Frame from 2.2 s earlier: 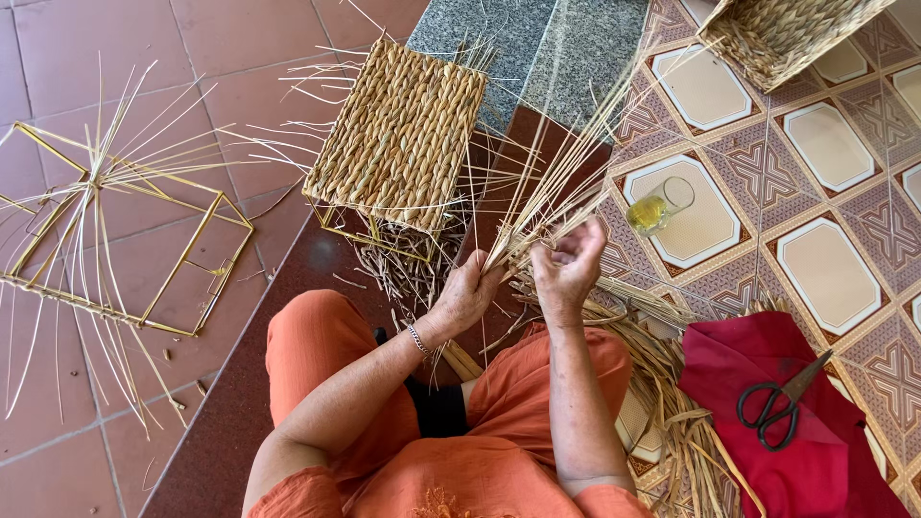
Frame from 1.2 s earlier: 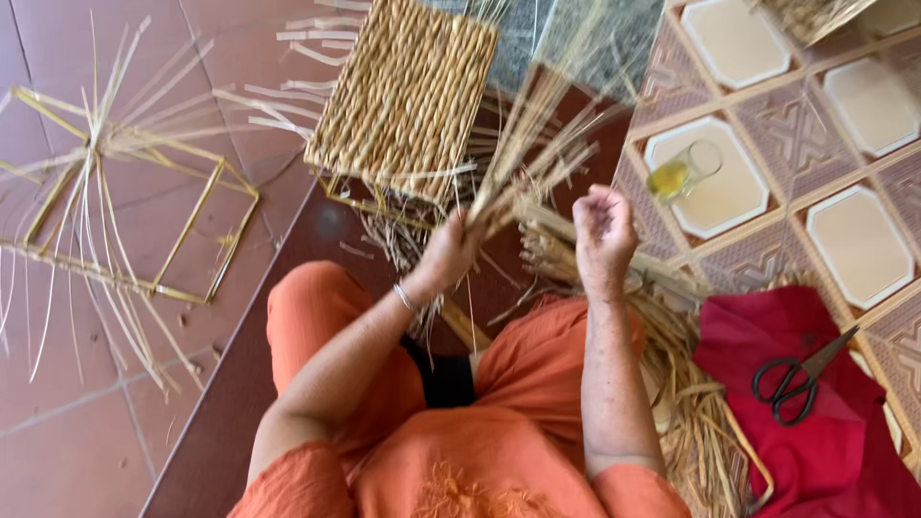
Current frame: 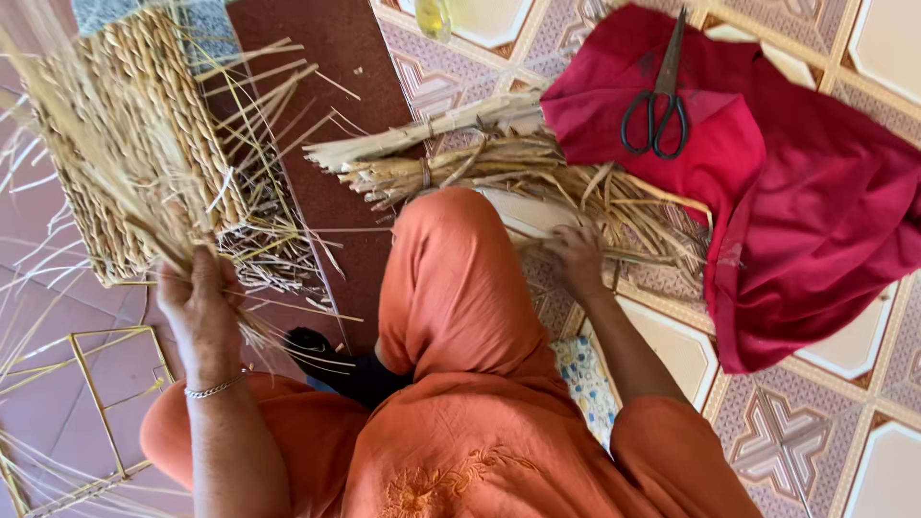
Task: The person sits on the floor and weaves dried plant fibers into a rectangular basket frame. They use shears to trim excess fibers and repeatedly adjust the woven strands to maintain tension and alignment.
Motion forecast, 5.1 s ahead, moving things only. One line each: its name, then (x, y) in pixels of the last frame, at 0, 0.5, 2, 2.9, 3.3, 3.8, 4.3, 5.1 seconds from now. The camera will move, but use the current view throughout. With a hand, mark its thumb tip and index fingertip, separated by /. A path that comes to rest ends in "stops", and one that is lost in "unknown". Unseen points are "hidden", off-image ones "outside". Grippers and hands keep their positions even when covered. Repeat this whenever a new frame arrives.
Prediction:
black-handled shears: (663, 95) (648, 110) (267, 302) (279, 320) (270, 350) (279, 304) (306, 184) (334, 233)
bundle of long dried fibers: (137, 216) (184, 212) (162, 195) (147, 196) (140, 200) (162, 195) (205, 190) (131, 216)
small bundle of short fibers: hidden hidden (182, 133) (176, 131) (178, 135) (208, 150) (271, 162) (172, 171)
left hand: (202, 253)/(200, 255) (246, 256)/(247, 259) (227, 265)/(220, 259) (216, 262)/(212, 258) (213, 265)/(206, 261) (229, 255)/(234, 249) (258, 269)/(259, 256) (206, 272)/(216, 261)
right hand: (547, 254)/(545, 249) (624, 146)/(649, 120) (303, 275)/(270, 290) (321, 293)/(285, 294) (311, 309)/(279, 318) (327, 280)/(288, 287) (279, 216)/(292, 152) (335, 253)/(347, 219)

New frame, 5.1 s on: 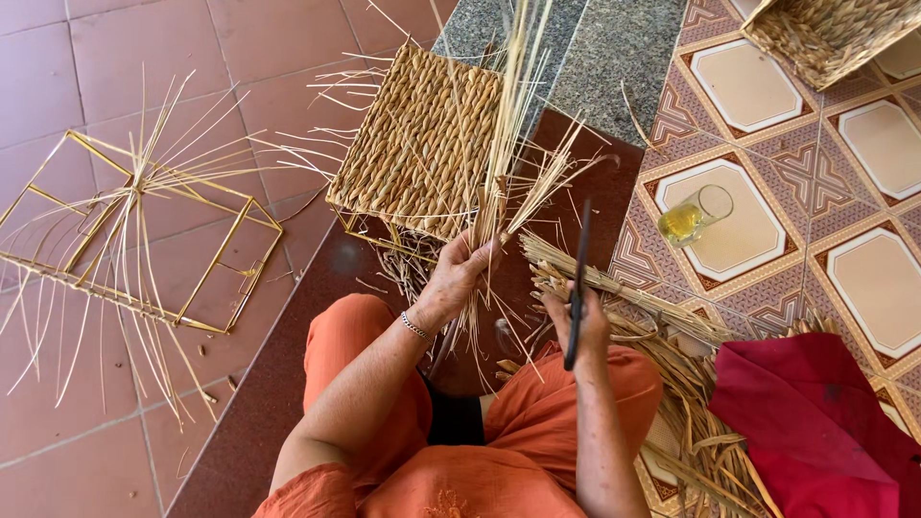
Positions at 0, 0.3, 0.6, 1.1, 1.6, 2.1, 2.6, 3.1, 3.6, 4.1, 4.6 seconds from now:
black-handled shears: (578, 291) (543, 291) (534, 303) (527, 286) stops
bundle of long dried fibers: (497, 184) (499, 192) (499, 196) (508, 206) (479, 197) (434, 183) (448, 187) (450, 190) (458, 196) (487, 203) (553, 236)
small bundle of short fibers: (544, 184) (544, 195) (540, 189) (541, 200) (505, 174) (485, 170) (464, 165) (471, 169) (475, 173) (507, 189) (577, 237)
brown fiber binding strip: (498, 187) (499, 200) (498, 202) (506, 212) (479, 188) (424, 156) (442, 167) (446, 177) (455, 181) (489, 196) (549, 246)
left hand: (494, 243)/(499, 242) (492, 248)/(501, 242) (492, 248)/(503, 240) (497, 256)/(506, 252) (486, 230)/(494, 236) (463, 205)/(462, 209) (466, 216)/(477, 218) (478, 232)/(485, 231) (483, 236)/(488, 230) (503, 259)/(508, 254) (536, 294)/(537, 298)
right hand: (549, 300)/(565, 288) (522, 315)/(559, 283) (529, 326)/(546, 313) (499, 296)/(502, 294) (491, 306)/(493, 304) (500, 329)/(474, 317) (493, 324)/(475, 317) (534, 307)/(486, 298) (518, 306)/(487, 298) (517, 299)/(503, 278) (545, 277)/(530, 253)

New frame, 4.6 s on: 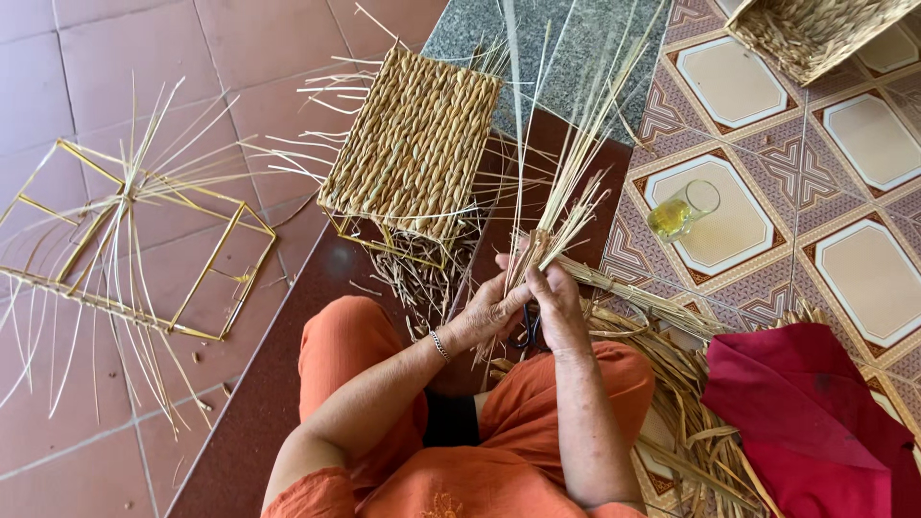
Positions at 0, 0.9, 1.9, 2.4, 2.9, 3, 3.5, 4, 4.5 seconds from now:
bundle of long dried fibers: (544, 230) (504, 207) (387, 196) (375, 192) (414, 187) (438, 187) (458, 192) (429, 191) (390, 190)
small bundle of short fibers: (567, 230) (523, 252) (588, 266) (587, 222) stops
brown fiber binding strip: (540, 240) hidden hidden hidden hidden hidden hidden hidden (478, 263)
left hand: (529, 289)/(531, 293) (503, 262)/(506, 235) (403, 203)/(417, 202) (398, 209)/(411, 209) (435, 205)/(451, 203) (456, 209)/(467, 204) (477, 224)/(482, 223) (457, 205)/(459, 204) (423, 200)/(425, 212)
right hand: (537, 271)/(521, 248) (500, 296)/(495, 290) (580, 266)/(573, 259) (607, 215)/(644, 199) (477, 299)/(463, 288) (487, 295)/(471, 289) (497, 290)/(481, 295) (491, 300)/(482, 287) (483, 275)/(470, 277)

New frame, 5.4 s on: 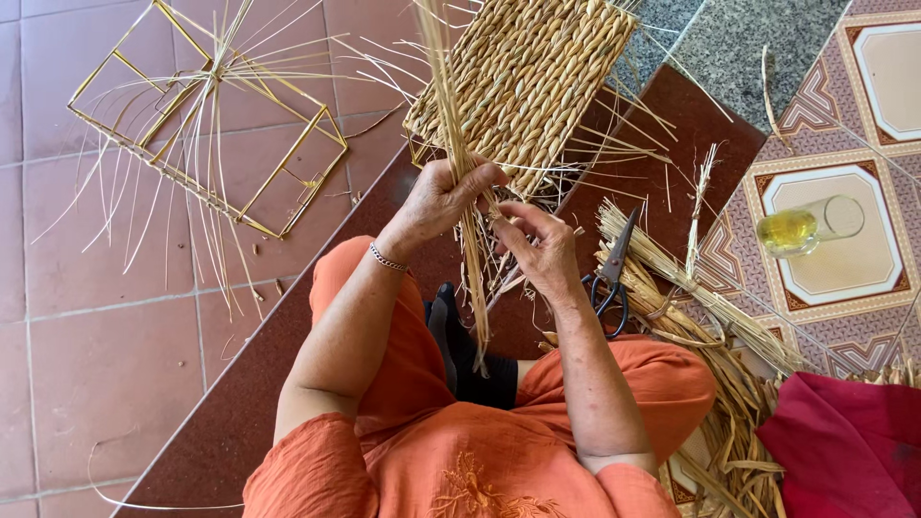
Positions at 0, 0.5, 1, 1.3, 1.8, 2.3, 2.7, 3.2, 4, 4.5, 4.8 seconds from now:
black-handled shears: (610, 276) (610, 276) (610, 276) (610, 276) (610, 276) (610, 276) (610, 276) (610, 276) (625, 293) (623, 356) (624, 352)
bundle of long dried fibers: (455, 144) (379, 117) (337, 119) (431, 123) (477, 141) (457, 143) (462, 146) (456, 149) (458, 155) (456, 152) (450, 153)
brown fiber binding strip: (497, 213) (551, 259) (548, 282) stops
left hand: (490, 171)/(502, 178) (402, 108)/(422, 140) (360, 99)/(397, 128) (476, 132)/(493, 172) (534, 180)/(542, 184) (513, 166)/(521, 171) (525, 179)/(530, 180) (515, 171)/(519, 171) (493, 165)/(498, 160) (494, 171)/(495, 161) (498, 174)/(498, 170)
right hand: (500, 224)/(496, 213) (504, 255)/(501, 259) (616, 248)/(615, 226) (531, 248)/(531, 220) (646, 249)/(619, 231) (621, 277)/(618, 268) (621, 276)/(620, 277) (677, 276)/(655, 273) (608, 295)/(635, 289) (633, 397)/(593, 365) (629, 421)/(620, 335)

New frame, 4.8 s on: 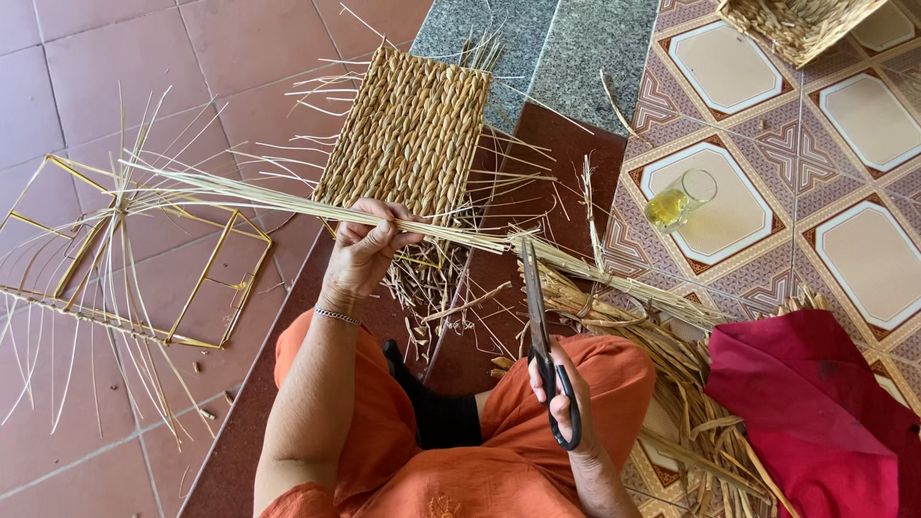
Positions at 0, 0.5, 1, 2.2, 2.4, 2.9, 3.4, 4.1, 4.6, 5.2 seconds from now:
black-handled shears: (540, 342) (537, 324) (534, 309) (563, 278) stops
bundle of long dried fibers: (343, 214) (345, 214) (351, 210) (391, 191) (390, 197) (383, 198) (382, 198) (417, 185) (442, 172) (472, 153)
left hand: (390, 222)/(388, 219) (410, 235)/(407, 236) (407, 221)/(411, 219) (469, 255)/(471, 248) (460, 246)/(461, 243) (453, 241)/(455, 240) (454, 246)/(454, 244) (489, 276)/(490, 276) (488, 249)/(489, 239) (461, 216)/(479, 227)
right hand: (563, 402)/(540, 332) (549, 370)/(530, 311) (525, 330)/(518, 319) (545, 266)/(506, 262) (524, 284)/(506, 277) (512, 298)/(504, 284) (505, 301)/(518, 295) (525, 286)/(499, 281) (485, 308)/(476, 321) (446, 334)/(425, 340)

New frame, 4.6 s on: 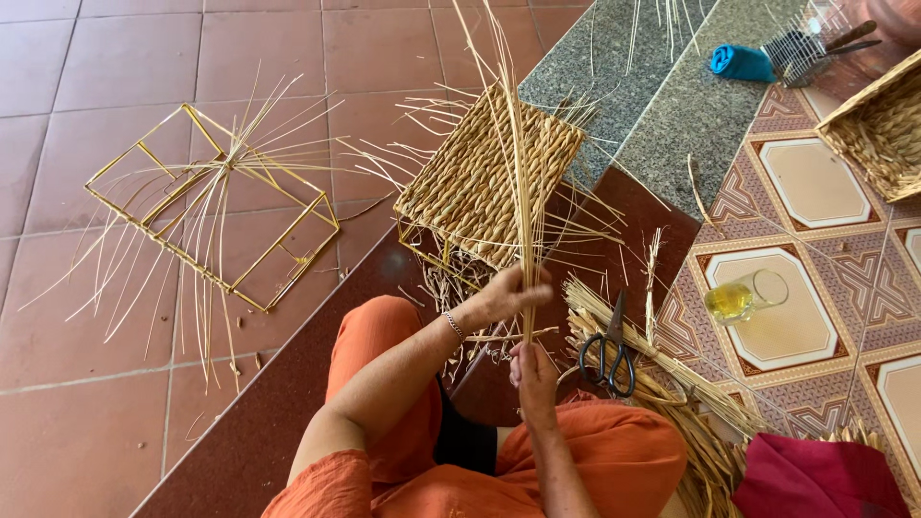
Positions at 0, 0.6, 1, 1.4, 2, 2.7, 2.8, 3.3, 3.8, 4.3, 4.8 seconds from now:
black-handled shears: (612, 340) (612, 340) (612, 340) (612, 342) (653, 363) (671, 361) (673, 365) (684, 373) (620, 348) (593, 355) (605, 359)
bundle of long dried fibers: (524, 209) (560, 200) (572, 229) (582, 248) (565, 238) (574, 267) (575, 265) (553, 234) (552, 230) (518, 229) (488, 210)
left hand: (548, 290)/(550, 282) (534, 253)/(547, 267) (541, 275)/(544, 279) (537, 276)/(529, 288) (519, 264)/(515, 262) (526, 289)/(517, 296) (525, 287)/(523, 286) (515, 267)/(518, 267) (530, 266)/(523, 277) (506, 256)/(523, 248) (496, 232)/(507, 232)
right hand: (525, 345)/(512, 355) (485, 358)/(463, 358) (578, 340)/(573, 337) (590, 371)/(613, 356) (620, 380)/(662, 352) (645, 371)/(659, 345) (649, 378)/(663, 349) (663, 375)/(681, 353) (604, 357)/(631, 347) (581, 372)/(610, 355) (602, 367)/(610, 367)

